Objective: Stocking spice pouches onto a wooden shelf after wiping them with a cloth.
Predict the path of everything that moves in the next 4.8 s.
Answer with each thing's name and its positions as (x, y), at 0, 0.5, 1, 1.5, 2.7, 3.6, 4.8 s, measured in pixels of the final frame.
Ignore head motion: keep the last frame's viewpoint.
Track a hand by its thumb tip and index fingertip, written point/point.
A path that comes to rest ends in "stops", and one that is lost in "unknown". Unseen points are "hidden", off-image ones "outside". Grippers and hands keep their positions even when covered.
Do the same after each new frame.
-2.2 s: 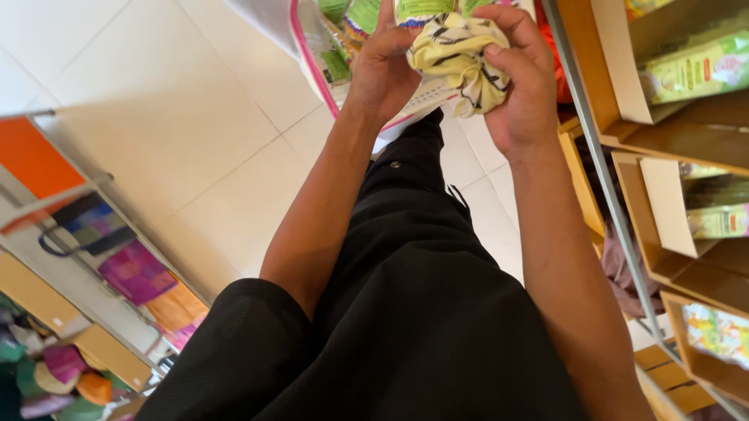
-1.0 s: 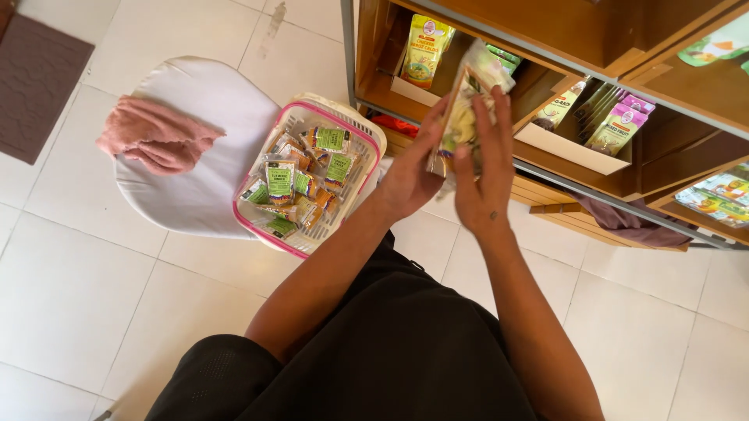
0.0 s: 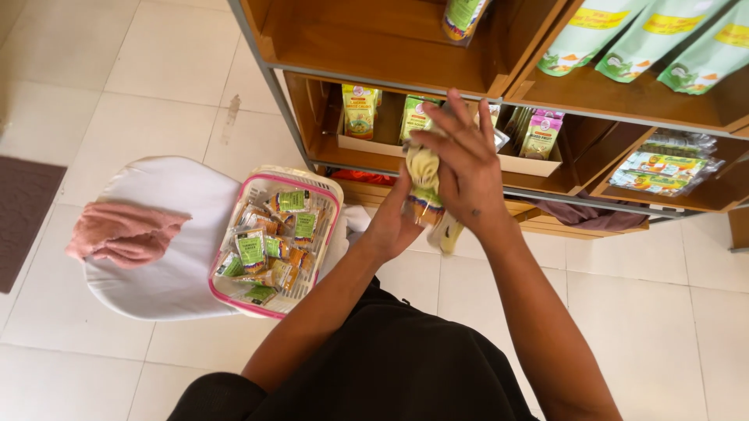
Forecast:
yellow patterned cloth: (426, 170) (430, 172) (454, 195) (442, 185) (470, 181) (479, 37) (449, 87)
turmeric ginger pouch with green label: (425, 193) (417, 153) (432, 180) (423, 180) (418, 192) (448, 25) outside
left hand: (405, 173)/(437, 160) (384, 162)/(425, 156) (415, 174)/(435, 160) (396, 161)/(440, 161) (412, 169)/(442, 180) (443, 50)/(442, 36) (454, 16)/outside
right hand: (448, 150)/(416, 135) (452, 188)/(460, 149) (459, 187)/(464, 141) (470, 189)/(448, 143) (483, 173)/(495, 143) outside/(495, 7) (460, 7)/outside

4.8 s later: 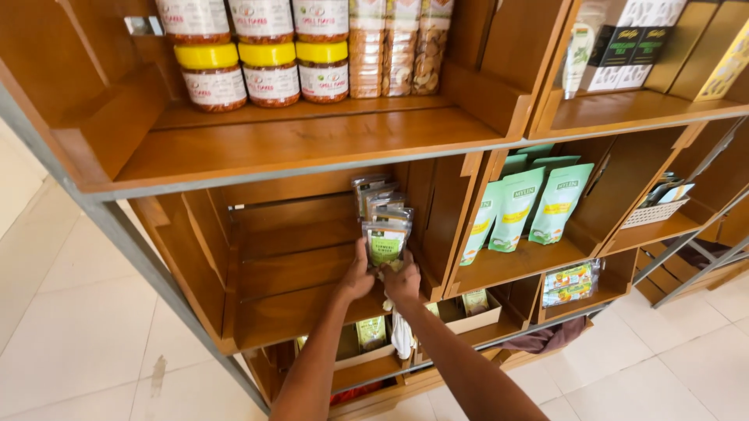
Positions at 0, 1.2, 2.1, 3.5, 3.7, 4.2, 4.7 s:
yellow patterned cloth: (399, 322) hidden outside outside outside outside outside
turmeric ginger pouch with green label: (385, 244) (394, 271) stops
left hand: (379, 266)/(371, 236) (337, 353)/(340, 338) outside outside outside outside outside
right hand: (383, 264)/(397, 249) (343, 359)/(331, 352) outside outside outside outside outside

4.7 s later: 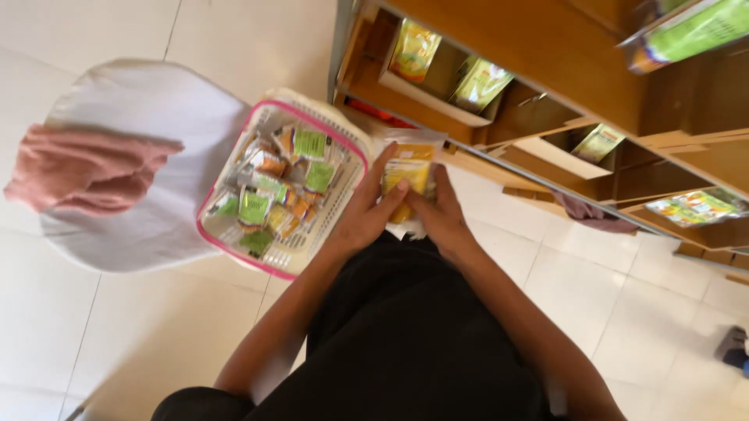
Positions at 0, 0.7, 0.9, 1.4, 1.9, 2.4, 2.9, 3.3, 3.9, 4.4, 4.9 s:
yellow patterned cloth: (421, 210) (484, 190) (476, 202) (592, 146) (470, 255) (572, 168) (583, 242) (501, 247) (458, 271) (523, 252) (558, 247)
turmeric ginger pouch with green label: (406, 175) (457, 188) (458, 185) (482, 217) (513, 192) (475, 213) (486, 210) (502, 216) (478, 183) (527, 190) (554, 191)
left hand: (403, 190)/(388, 151) (432, 172)/(478, 179) (429, 161)/(482, 170) (454, 181)/(510, 200) (475, 170)/(537, 190) (485, 207)/(476, 171) (480, 198)/(484, 161) (463, 176)/(515, 189) (456, 155)/(497, 159) (524, 209)/(502, 142) (515, 230)/(517, 183)
right hand: (410, 196)/(420, 174) (455, 238)/(453, 218) (432, 251)/(436, 233) (625, 133)/(626, 128) (443, 259)/(457, 251) (613, 142)/(587, 138) (606, 223)/(617, 228) (502, 238)/(498, 209) (456, 259)/(450, 227) (506, 230)/(519, 209) (538, 226)/(543, 205)

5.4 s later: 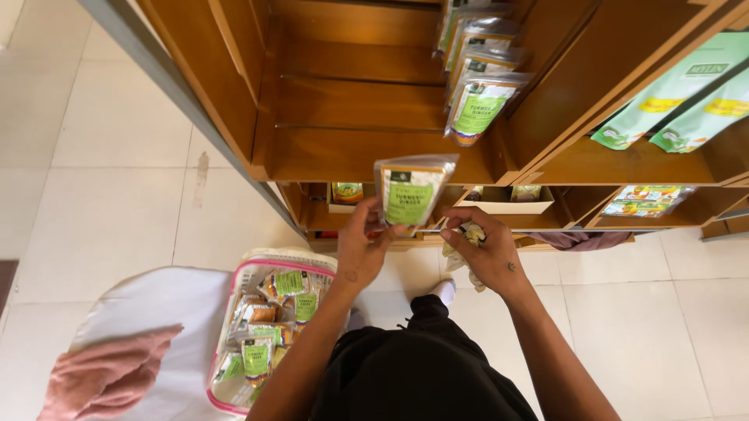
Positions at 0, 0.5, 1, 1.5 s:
yellow patterned cloth: (467, 246) (441, 172) (421, 181) (424, 185)
turmeric ginger pouch with green label: (411, 193) (410, 55) (406, 15) (401, 17)
left hand: (403, 228)/(387, 199) (406, 88)/(383, 66) (402, 50)/(382, 28) (407, 52)/(373, 15)
right hand: (444, 235)/(445, 216) (423, 162)/(430, 136) (405, 168)/(408, 145) (406, 168)/(408, 148)

